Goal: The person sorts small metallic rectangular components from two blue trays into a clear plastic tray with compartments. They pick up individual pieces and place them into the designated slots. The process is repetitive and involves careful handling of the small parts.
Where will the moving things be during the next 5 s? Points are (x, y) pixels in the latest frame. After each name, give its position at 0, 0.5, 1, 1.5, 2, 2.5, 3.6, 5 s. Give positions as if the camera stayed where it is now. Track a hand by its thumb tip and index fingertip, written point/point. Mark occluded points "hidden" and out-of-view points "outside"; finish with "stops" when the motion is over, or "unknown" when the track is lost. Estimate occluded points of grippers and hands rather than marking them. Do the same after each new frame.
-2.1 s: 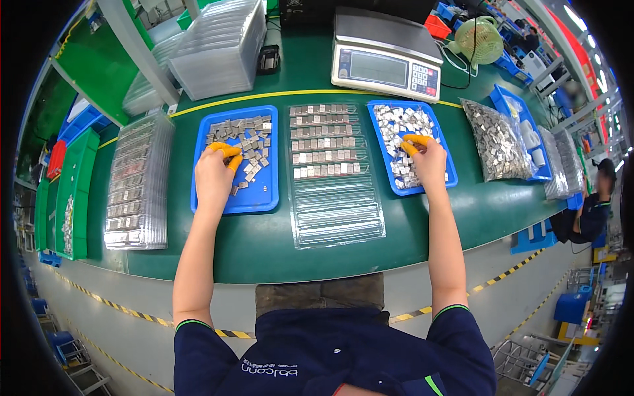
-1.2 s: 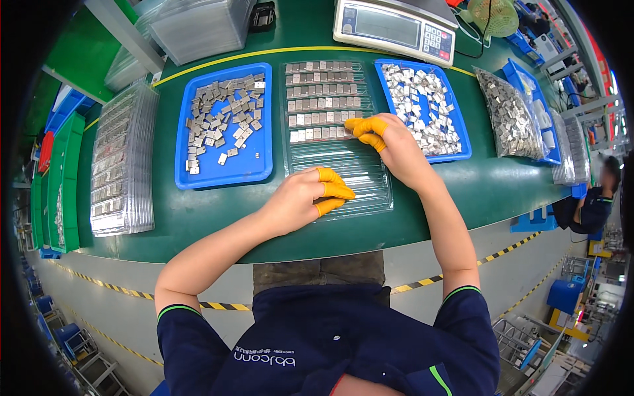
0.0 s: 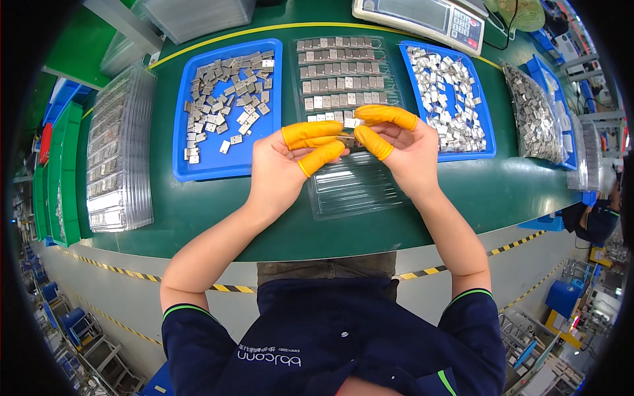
metal connector shell: (346, 139) (339, 140) (334, 134) (341, 138) (346, 180) (341, 175) hidden (313, 139)
white connector insert: (353, 123) (343, 120) (345, 127) (349, 136) (354, 184) hidden hidden hidden
left hand: (335, 147)/(336, 123) (339, 153)/(341, 127) (330, 144)/(333, 128) (334, 145)/(339, 134) (332, 185)/(340, 184) (333, 194)/(339, 186) (291, 211)/(288, 201) (351, 233)/(357, 206)
right hand: (360, 135)/(362, 111) (351, 136)/(355, 112) (359, 136)/(356, 117) (356, 147)/(352, 126) (358, 196)/(345, 173) (350, 192)/(344, 176) (335, 149)/(325, 141) (420, 301)/(418, 292)

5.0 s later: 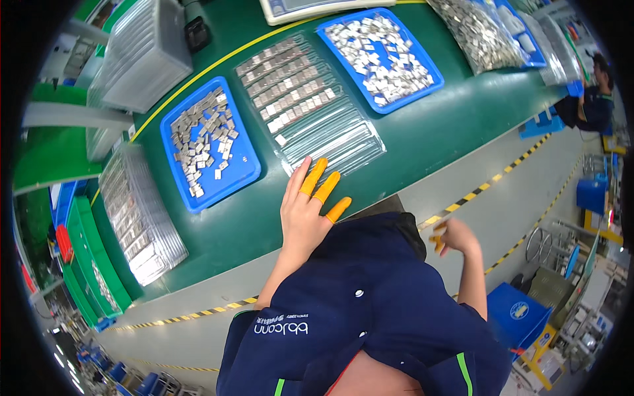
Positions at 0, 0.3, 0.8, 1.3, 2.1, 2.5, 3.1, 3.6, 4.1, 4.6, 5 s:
metal connector shell: hidden hidden hidden hidden (226, 142) (297, 130) (293, 142) (316, 169) (305, 156) (295, 144) (287, 135)
white connector insert: hidden hidden hidden hidden (386, 56) (323, 117) (301, 142) hidden hidden hidden hidden
left hand: (342, 200)/(336, 176) (310, 174)/(299, 156) (301, 162)/(290, 143) (220, 180)/(207, 181) (222, 152)/(216, 142) (288, 135)/(292, 126) (288, 150)/(280, 137) (305, 179)/(306, 162) (264, 174)/(258, 162) (225, 175)/(217, 166) (235, 164)/(220, 161)
right hand: (440, 239)/(436, 232) (395, 115)/(383, 100) (387, 85)/(382, 71) (387, 85)/(386, 69) (386, 60)/(395, 53) (331, 124)/(332, 106) (311, 149)/(307, 129) (316, 183)/(309, 159) (303, 137)/(300, 129) (301, 135)/(298, 127) (377, 84)/(377, 74)

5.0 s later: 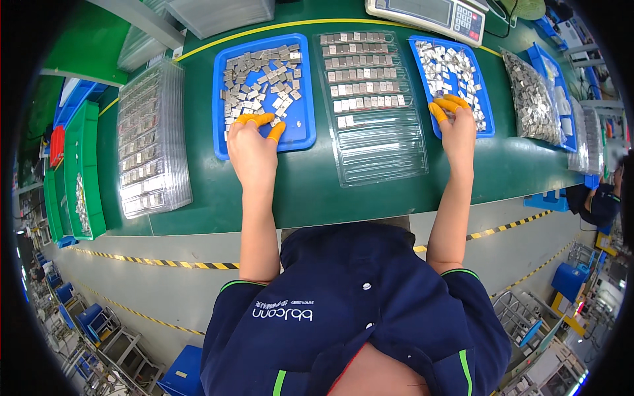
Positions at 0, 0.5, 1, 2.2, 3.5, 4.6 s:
metal connector shell: (275, 122) (269, 116) (305, 122) (355, 131) hidden (355, 120)
white connector insert: hidden hidden (437, 112) (369, 134) hidden hidden
left hand: (278, 126)/(264, 117) (270, 120)/(260, 115) (301, 131)/(299, 116) (350, 139)/(345, 120) (290, 133)/(282, 120) (279, 115)/(263, 111)
right hand: (438, 109)/(441, 101) (449, 115)/(450, 105) (444, 120)/(447, 108) (375, 140)/(376, 122) (366, 125)/(367, 117) (455, 105)/(463, 100)

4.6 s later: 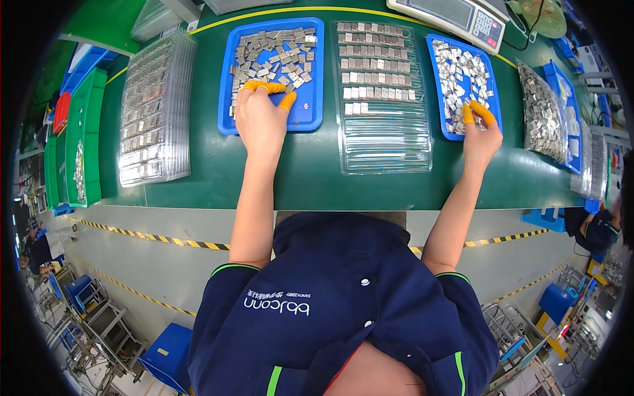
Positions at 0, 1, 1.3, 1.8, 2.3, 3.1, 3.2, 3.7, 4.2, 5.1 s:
metal connector shell: hidden (350, 126) (351, 131) (365, 131) (353, 153) (355, 169) (353, 168) (349, 131) (346, 132) (373, 108)
white connector insert: hidden (361, 127) (363, 128) (363, 140) (363, 152) hidden hidden hidden hidden hidden
left hand: (288, 96)/(272, 90) (347, 138)/(342, 119) (345, 140)/(343, 122) (357, 140)/(351, 126) (341, 162)/(340, 144) (345, 173)/(346, 156) (343, 173)/(344, 156) (339, 139)/(340, 121) (347, 143)/(341, 136) (302, 106)/(298, 90)
right hand: (466, 108)/(474, 105) (363, 140)/(364, 116) (368, 138)/(366, 122) (377, 135)/(377, 125) (358, 161)/(357, 136) (351, 177)/(354, 158) (350, 178)/(352, 160) (348, 145)/(350, 133) (358, 149)/(360, 125) (388, 115)/(390, 106)

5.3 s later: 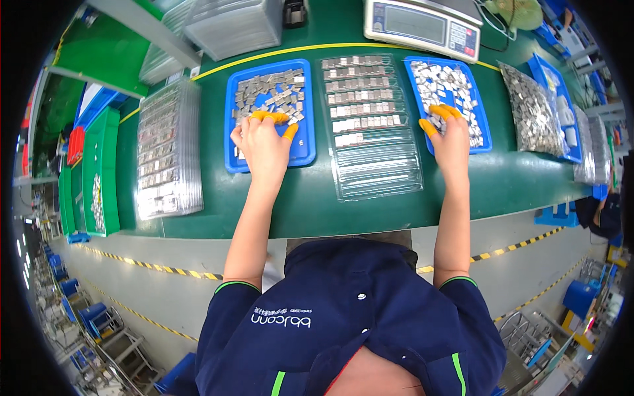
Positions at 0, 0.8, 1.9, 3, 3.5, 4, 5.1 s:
metal connector shell: hidden hidden (347, 112) (351, 124) (359, 142) hidden (367, 137)
left hand: (288, 129)/(276, 123) (275, 119)/(271, 119) (339, 120)/(337, 108) (341, 132)/(341, 119) (352, 143)/(353, 132) (359, 146)/(350, 141) (288, 148)/(282, 143)
right hand: (423, 123)/(430, 108) (439, 118)/(444, 112) (358, 126)/(358, 113) (361, 136)/(363, 125) (357, 153)/(355, 134) (375, 142)/(376, 122) (381, 142)/(382, 137)

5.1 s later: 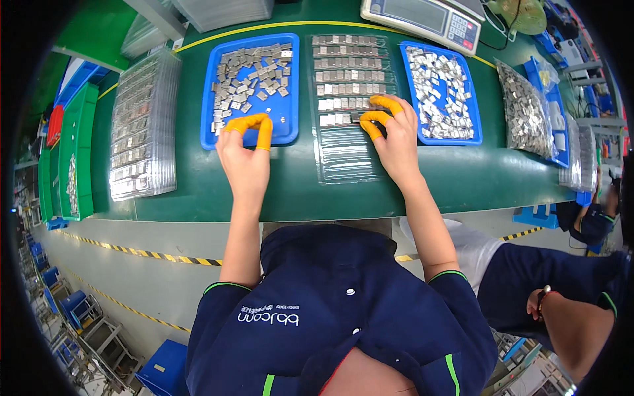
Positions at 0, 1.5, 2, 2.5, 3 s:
metal connector shell: hidden (323, 87) (344, 98) (354, 116) (354, 105)
white connector insert: hidden (441, 81) (354, 99) (361, 118) hidden
left hand: (268, 125)/(262, 119) (322, 97)/(316, 83) (339, 106)/(334, 92) (344, 118)/(344, 105) (349, 115)/(347, 101)
right hand: (367, 124)/(369, 119) (441, 91)/(449, 81) (364, 106)/(364, 93) (360, 122)/(357, 109) (361, 116)/(358, 106)

